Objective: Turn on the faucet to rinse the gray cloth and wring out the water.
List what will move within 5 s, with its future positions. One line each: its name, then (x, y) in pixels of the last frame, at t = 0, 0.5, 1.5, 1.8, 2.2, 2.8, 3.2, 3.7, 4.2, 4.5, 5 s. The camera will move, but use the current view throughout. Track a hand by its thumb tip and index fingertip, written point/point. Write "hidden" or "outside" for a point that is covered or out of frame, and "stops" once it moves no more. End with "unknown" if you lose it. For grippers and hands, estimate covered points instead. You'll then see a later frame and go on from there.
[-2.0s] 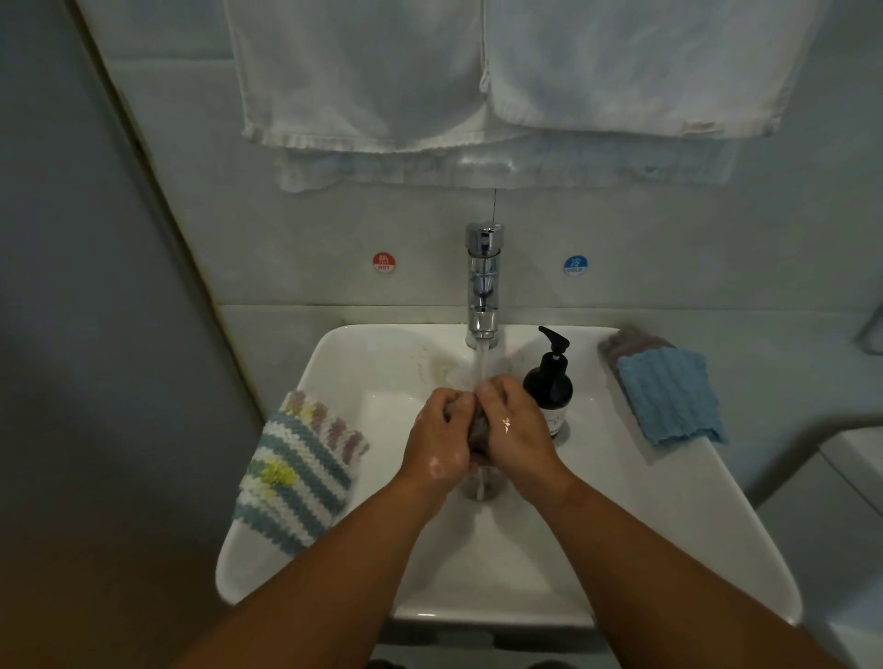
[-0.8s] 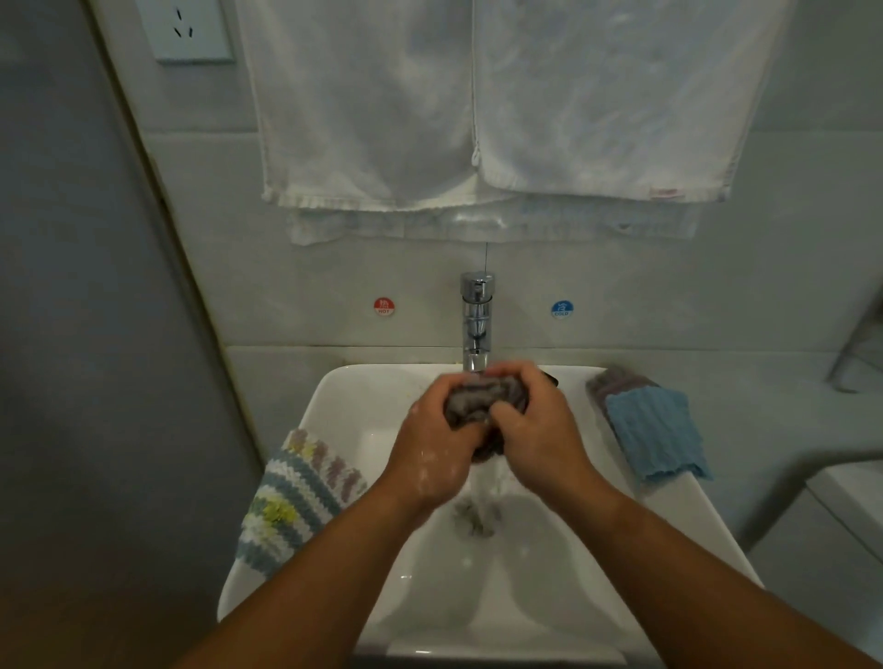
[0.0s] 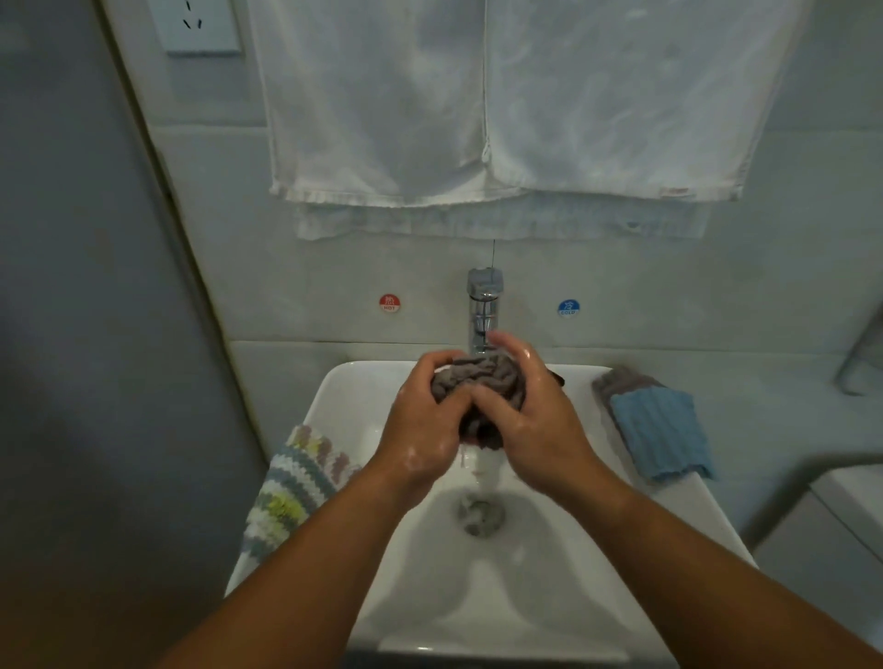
gray cloth: (479, 386) (488, 454) (485, 461) (484, 463) hidden hidden hidden (477, 447) (468, 448) (460, 460) (470, 456)
left hand: (473, 379)/(470, 356) (475, 416)/(483, 433) (472, 435)/(477, 461) (467, 427)/(483, 444) (463, 430)/(479, 458) (461, 429)/(483, 468) (471, 422)/(499, 447) (483, 439)/(474, 424) (413, 423)/(422, 417) (420, 415)/(424, 419) (397, 425)/(403, 442)
right hand: (478, 381)/(489, 328) (490, 412)/(480, 426) (486, 420)/(470, 461) (484, 424)/(481, 423) (479, 432)/(474, 461) (480, 437)/(474, 462) (486, 420)/(476, 448) (475, 442)/(478, 419) (522, 436)/(517, 433) (488, 420)/(501, 419) (536, 404)/(529, 412)

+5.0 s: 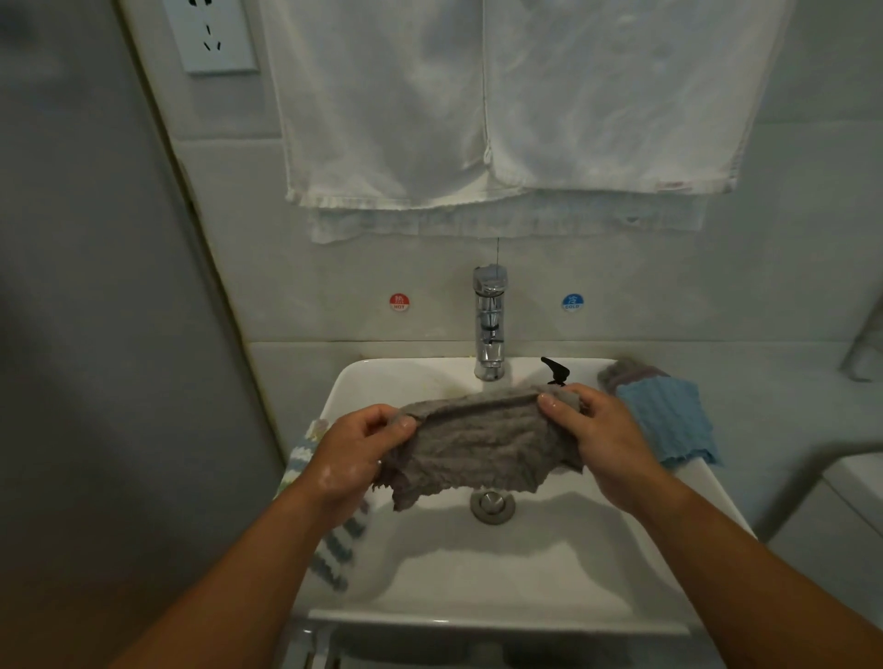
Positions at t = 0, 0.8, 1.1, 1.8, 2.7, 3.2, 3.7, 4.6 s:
gray cloth: (479, 444) (488, 433) (496, 435) (485, 426) (489, 431) (480, 448) (482, 473) (504, 487)
left hand: (409, 416)/(415, 432) (435, 427)/(430, 426) (408, 423)/(424, 418) (370, 390)/(386, 396) (375, 389)/(392, 412) (374, 392)/(388, 409) (456, 420)/(468, 424) (467, 478)/(458, 468)
right hand: (541, 393)/(534, 402) (563, 373)/(554, 380) (570, 372)/(564, 381) (587, 350)/(573, 397) (584, 368)/(570, 379) (566, 384)/(555, 390) (482, 421)/(470, 421) (511, 437)/(503, 435)

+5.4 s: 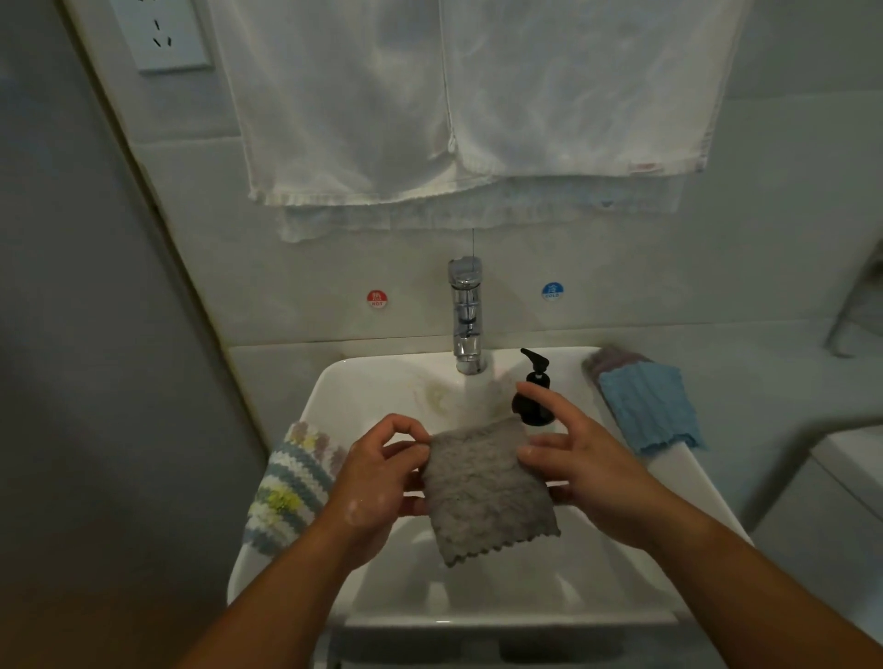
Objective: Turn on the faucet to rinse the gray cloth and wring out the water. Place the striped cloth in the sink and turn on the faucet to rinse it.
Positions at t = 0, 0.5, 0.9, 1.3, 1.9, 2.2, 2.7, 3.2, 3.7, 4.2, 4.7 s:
gray cloth: (487, 490) (564, 485) (689, 453) (669, 420) (659, 423) stops
green and white striped cloth: (290, 502) (290, 502) (290, 502) (290, 502) (290, 502) (290, 502) (290, 502) (287, 513) (320, 502) (465, 544) (469, 539)
left hand: (425, 442)/(435, 446) (534, 505)/(525, 427) (655, 475)/(633, 395) (648, 436)/(620, 374) (578, 464)/(578, 430) (431, 474)/(438, 441) (251, 472)/(272, 452) (269, 464)/(270, 457) (289, 451)/(284, 439) (424, 501)/(418, 486) (428, 515)/(427, 487)
right hand: (516, 444)/(510, 388) (591, 515)/(580, 416) (734, 486)/(697, 394) (702, 445)/(677, 379) (688, 443)/(665, 371) (505, 514)/(476, 449) (321, 501)/(326, 467) (319, 493)/(327, 495) (386, 465)/(391, 463) (530, 511)/(516, 493) (504, 443)/(507, 411)

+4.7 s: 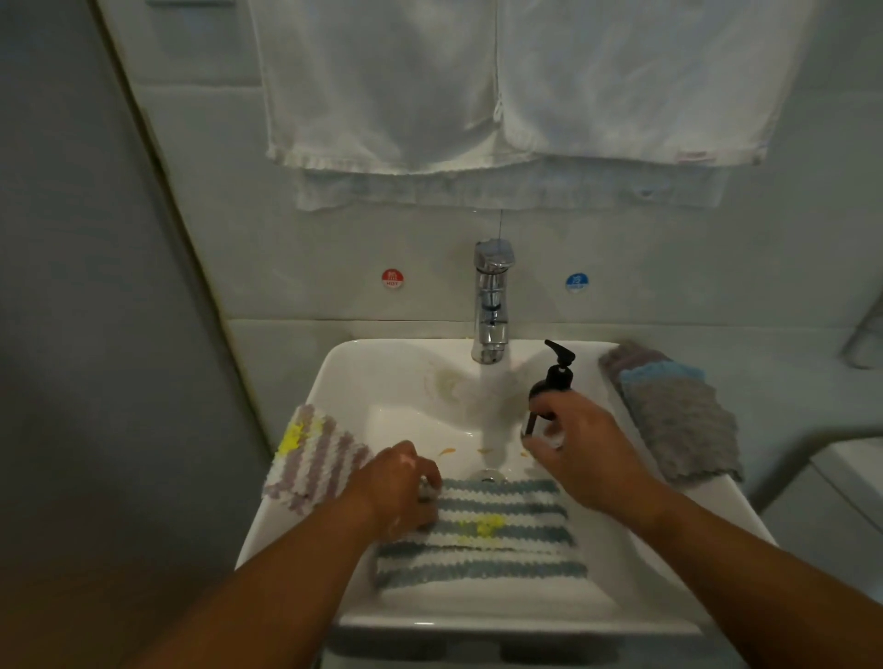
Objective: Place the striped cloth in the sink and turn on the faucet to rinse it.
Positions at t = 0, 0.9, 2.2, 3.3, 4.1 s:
left hand: (438, 507)/(437, 478) (440, 525)/(442, 481) stops
right hand: (524, 437)/(528, 405) (488, 248)/(492, 234) (483, 241)/(484, 230) stops

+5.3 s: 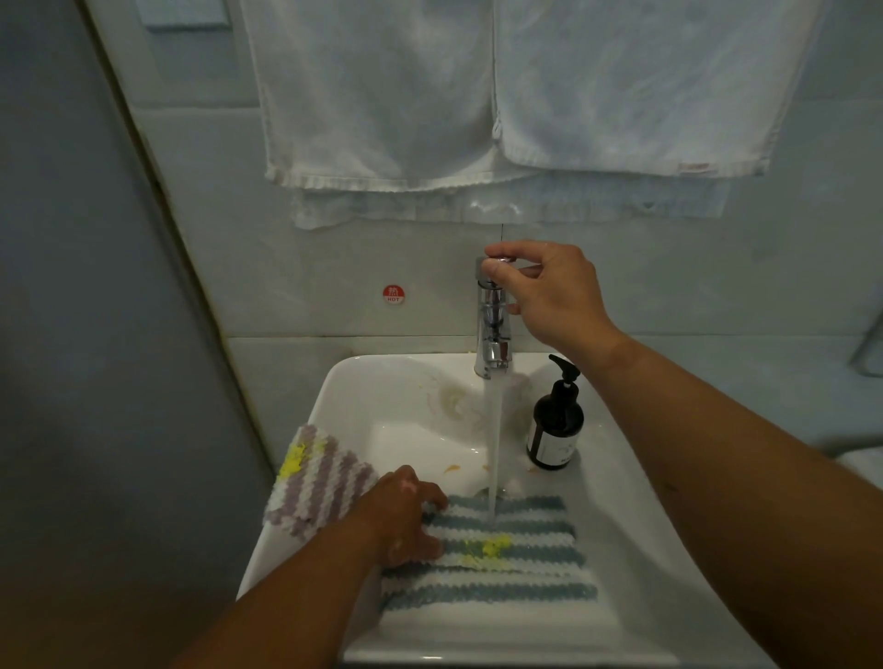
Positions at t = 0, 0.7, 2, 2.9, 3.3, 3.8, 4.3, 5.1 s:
green and white striped cloth: (488, 553) (490, 554) (484, 556) (486, 553) (488, 555) (488, 554) (487, 556) (486, 512)
black soap pump bottle: (555, 423) (555, 423) (587, 567) (555, 480) (547, 440) (558, 421) (571, 420) (571, 420)
left hand: (446, 543)/(447, 496) (446, 545)/(448, 496) (447, 543)/(447, 497) (447, 543)/(448, 495) (447, 543)/(449, 497) (447, 543)/(448, 496) (445, 541)/(444, 495) (451, 488)/(455, 492)
right hand: (485, 259)/(486, 244) (549, 313)/(570, 271) (537, 573)/(486, 471) (527, 498)/(511, 387) (519, 457)/(543, 372) (538, 439)/(562, 392) (517, 536)/(520, 464) (527, 490)/(534, 494)

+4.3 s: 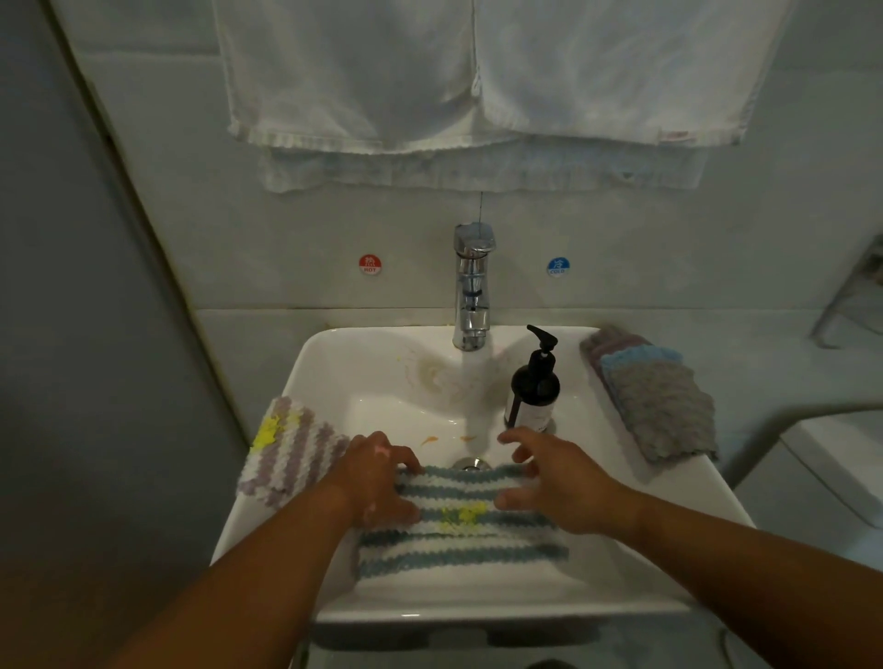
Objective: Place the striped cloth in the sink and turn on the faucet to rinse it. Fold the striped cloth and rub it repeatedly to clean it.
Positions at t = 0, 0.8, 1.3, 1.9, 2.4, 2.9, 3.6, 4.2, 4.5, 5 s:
green and white striped cloth: (464, 521) (463, 480) (470, 425) (480, 471) (471, 435) (469, 487) (462, 472) (488, 459) (487, 467) (467, 459)
left hand: (423, 509)/(422, 466) (429, 457)/(433, 461) (453, 371)/(463, 372) (461, 385)/(479, 404) (444, 381)/(452, 379) (449, 393)/(463, 410) (443, 380)/(458, 395) (465, 381)/(481, 400) (477, 393)/(485, 417) (447, 377)/(452, 387)
right hand: (493, 501)/(497, 433) (504, 457)/(510, 461) (481, 371)/(474, 381) (481, 370)/(471, 393) (477, 385)/(468, 404) (464, 388)/(459, 413) (465, 404)/(461, 426) (486, 388)/(480, 405) (485, 378)/(481, 393) (460, 411)/(459, 427)

